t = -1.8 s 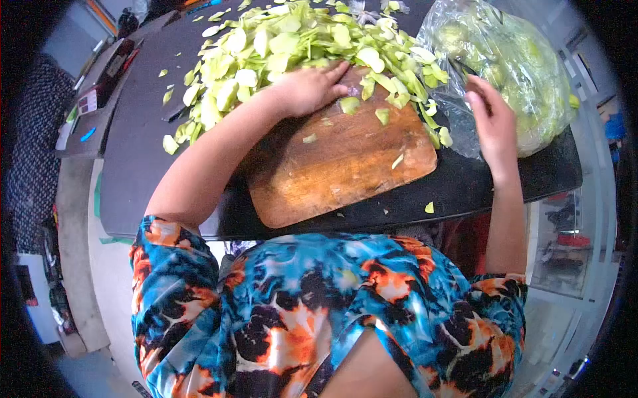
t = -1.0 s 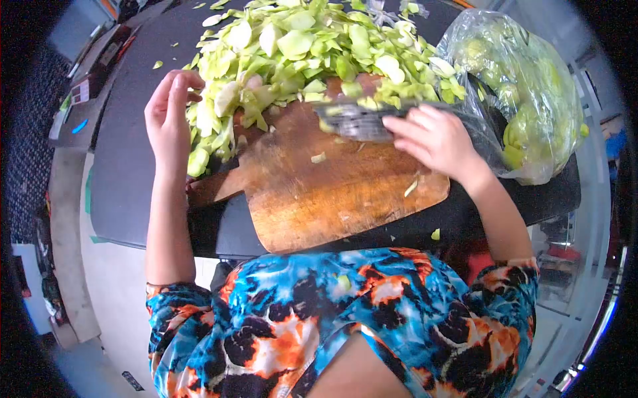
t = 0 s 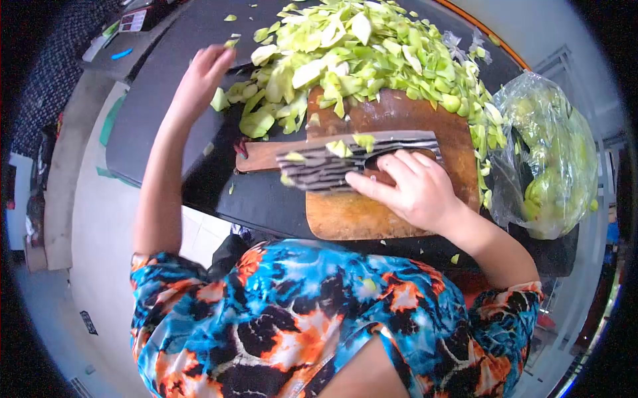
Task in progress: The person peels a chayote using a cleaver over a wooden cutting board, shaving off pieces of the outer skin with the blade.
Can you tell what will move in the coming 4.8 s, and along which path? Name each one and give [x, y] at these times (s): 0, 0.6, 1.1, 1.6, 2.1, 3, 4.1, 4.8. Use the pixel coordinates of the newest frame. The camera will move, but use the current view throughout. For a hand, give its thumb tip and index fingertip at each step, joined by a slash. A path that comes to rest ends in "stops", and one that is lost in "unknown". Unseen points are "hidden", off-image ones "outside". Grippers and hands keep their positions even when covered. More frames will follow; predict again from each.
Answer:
cleaver with patterned blade and wooden handle: [344, 164] [453, 46] [535, 157] [531, 194] [531, 187] [525, 158] [509, 114] [552, 204]
black-handled peeler: [239, 70] [239, 70] [239, 62] [238, 57] [281, 40] [370, 21] stops
pile of green chayote peels: [349, 58] [349, 51] [409, 68] [443, 90] [419, 69] [418, 54] [428, 73] [403, 47]
left hand: [229, 56]/[229, 53] [264, 136]/[250, 69] [328, 59]/[344, 20] [239, 68]/[236, 58] [361, 15]/[363, 8] [442, 76]/[439, 69] [412, 48]/[420, 37] [503, 77]/[505, 77]
right hand: [383, 185]/[355, 176] [474, 41]/[466, 31] [554, 195]/[557, 175] [536, 217]/[539, 202] [540, 219]/[542, 204] [525, 200]/[533, 184] [526, 137]/[522, 122] [577, 198]/[573, 192]

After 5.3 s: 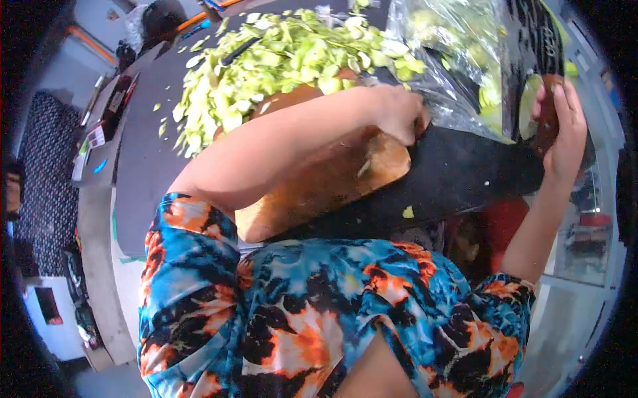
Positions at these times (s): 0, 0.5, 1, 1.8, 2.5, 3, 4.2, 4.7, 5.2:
cleaver with patterned blade and wooden handle: [532, 60] [566, 90] [576, 119] [540, 110] [456, 40] [521, 40] [467, 72] [239, 173] [251, 136]
green chayote: hidden hidden hidden hidden hidden hidden [299, 96] [254, 107] [270, 84]
pile of green chayote peels: [279, 62] [279, 62] [279, 62] [281, 47] [265, 59] stops
left hand: [410, 137]/[421, 127] [342, 46]/[340, 39] [409, 6]/outside [332, 74]/[341, 63] [432, 225]/[435, 216] [385, 64]/[392, 46] [294, 138]/[282, 84] [254, 147]/[247, 108] [266, 150]/[247, 106]
right hand: [556, 85]/[543, 76] [588, 120]/[576, 105] [595, 157]/[582, 145] [573, 130]/[556, 117] [487, 64]/[475, 64] [530, 77]/[518, 71] [484, 113]/[464, 97] [269, 226]/[292, 157] [273, 183]/[321, 147]

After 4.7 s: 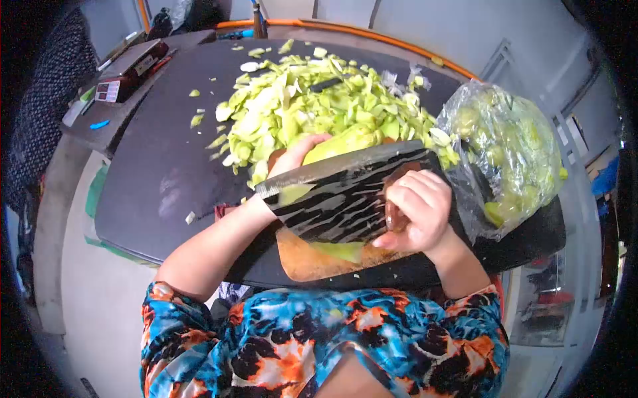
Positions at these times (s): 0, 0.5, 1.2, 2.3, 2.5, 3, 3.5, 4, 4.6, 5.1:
cleaver with patterned blade and wooden handle: [344, 197] [362, 172] [399, 136] [406, 114] [383, 152] [361, 181] [406, 110] [420, 99] [262, 84] [381, 141]
green chayote: [342, 145] [355, 132] [330, 153] [341, 152] [320, 158] [352, 133] [338, 147] [349, 178] [327, 157] [358, 142]
left hand: [332, 178]/[333, 143] [335, 184]/[326, 140] [337, 184]/[321, 133] [341, 179]/[327, 132] [331, 175]/[316, 131] [342, 182]/[326, 133] [332, 170]/[325, 126] [371, 206]/[357, 139] [251, 115]/[270, 116] [352, 199]/[350, 175]
right hand: [366, 245]/[391, 199] [373, 214]/[406, 198] [426, 182]/[431, 169] [420, 149]/[430, 154] [403, 197]/[422, 183] [382, 229]/[406, 194] [415, 136]/[426, 143] [412, 132]/[393, 116] [345, 183]/[335, 130] [386, 149]/[392, 118]

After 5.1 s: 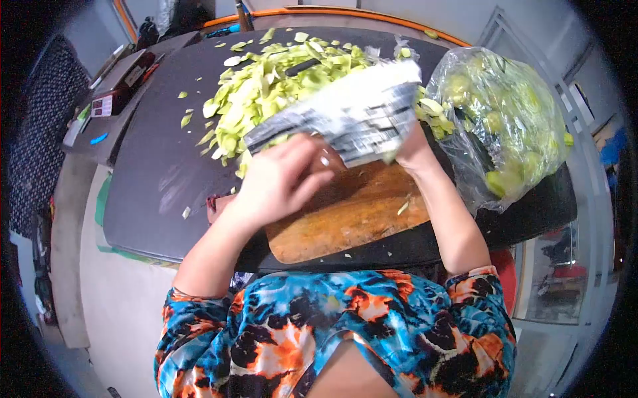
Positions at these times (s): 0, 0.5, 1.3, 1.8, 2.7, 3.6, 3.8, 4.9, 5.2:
cleaver with patterned blade and wooden handle: [349, 114] [371, 152] [335, 103] [371, 139] [313, 86] [374, 153] [373, 151] [330, 113] [307, 86]
green chayote: [333, 119] [363, 99] [410, 85] [362, 94] [407, 88] [372, 97] [371, 95] [398, 109] [421, 98]
left hand: [326, 177]/[321, 153] [356, 202]/[335, 181] [324, 158]/[301, 151] [354, 193]/[326, 177] [299, 138]/[291, 145] [345, 205]/[334, 172] [348, 194]/[332, 174] [316, 158]/[306, 150] [302, 130]/[289, 136]
right hand: [359, 122]/[367, 91] [359, 128]/[378, 95] [393, 111]/[422, 81] [365, 125]/[380, 89] [387, 116]/[426, 78] [406, 98]/[364, 105] [407, 102]/[371, 105] [430, 101]/[381, 104] [450, 86]/[400, 84]

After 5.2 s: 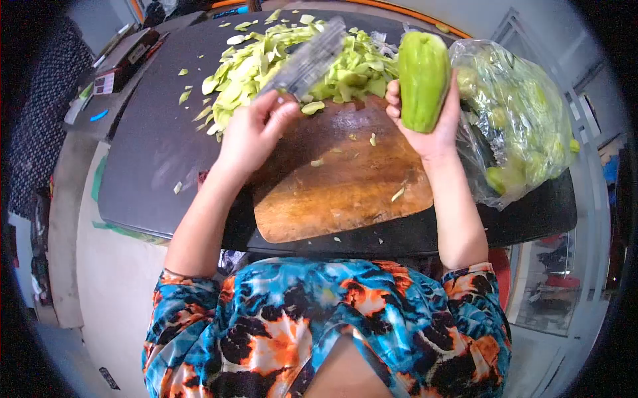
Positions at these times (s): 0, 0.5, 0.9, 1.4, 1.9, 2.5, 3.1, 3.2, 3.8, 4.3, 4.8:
cleaver with patterned blade and wooden handle: [304, 62] [334, 75] [363, 110] [377, 132] [375, 136] [371, 128] [297, 69] [308, 74] [362, 84] [362, 90] [316, 75]
green chayote: [423, 82] [390, 100] [362, 71] [361, 85] [363, 87] [365, 82] [441, 77] [418, 83] [411, 110] [404, 116] [373, 94]
left hand: [296, 106]/[283, 112] [314, 127]/[292, 128] [338, 163]/[315, 150] [349, 185]/[327, 159] [352, 191]/[330, 163] [348, 183]/[317, 162] [287, 106]/[273, 106] [300, 109]/[284, 103] [330, 149]/[317, 118] [326, 148]/[319, 127] [304, 98]/[292, 82]
right hand: [455, 71]/[402, 65] [407, 95]/[379, 83] [404, 88]/[363, 85] [368, 103]/[365, 78] [355, 113]/[371, 78] [362, 106]/[369, 76] [407, 95]/[441, 64] [387, 103]/[429, 61] [375, 115]/[406, 66] [373, 116]/[410, 67] [366, 120]/[389, 79]

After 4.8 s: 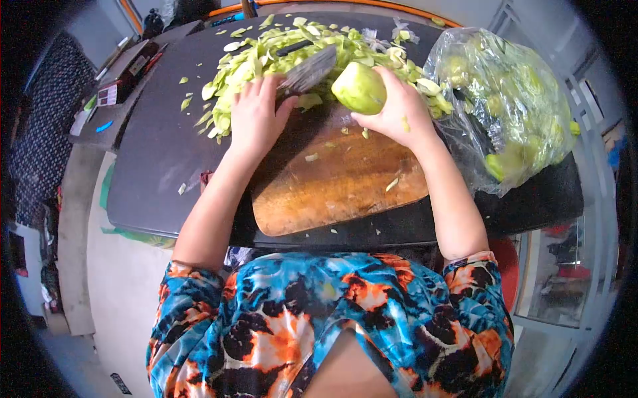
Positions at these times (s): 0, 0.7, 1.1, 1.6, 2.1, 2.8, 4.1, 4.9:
cleaver with patterned blade and wooden handle: [304, 74] [305, 88] [307, 92] [278, 45] [381, 123] [328, 71] [383, 115] [355, 84]
green chayote: [360, 88] [369, 106] [375, 97] [345, 95] [379, 71] [395, 80] [381, 66] [392, 44]
left hand: [295, 97]/[282, 82] [293, 64]/[288, 50] [297, 128]/[283, 106] [266, 75]/[270, 78] [357, 172]/[351, 140] [321, 113]/[309, 108] [353, 171]/[346, 136] [332, 130]/[321, 120]
right hand: [355, 113]/[374, 72] [359, 116]/[378, 84] [387, 90]/[386, 79] [336, 105]/[348, 72] [407, 68]/[365, 74] [423, 73]/[385, 73] [413, 82]/[375, 77] [428, 78]/[394, 70]

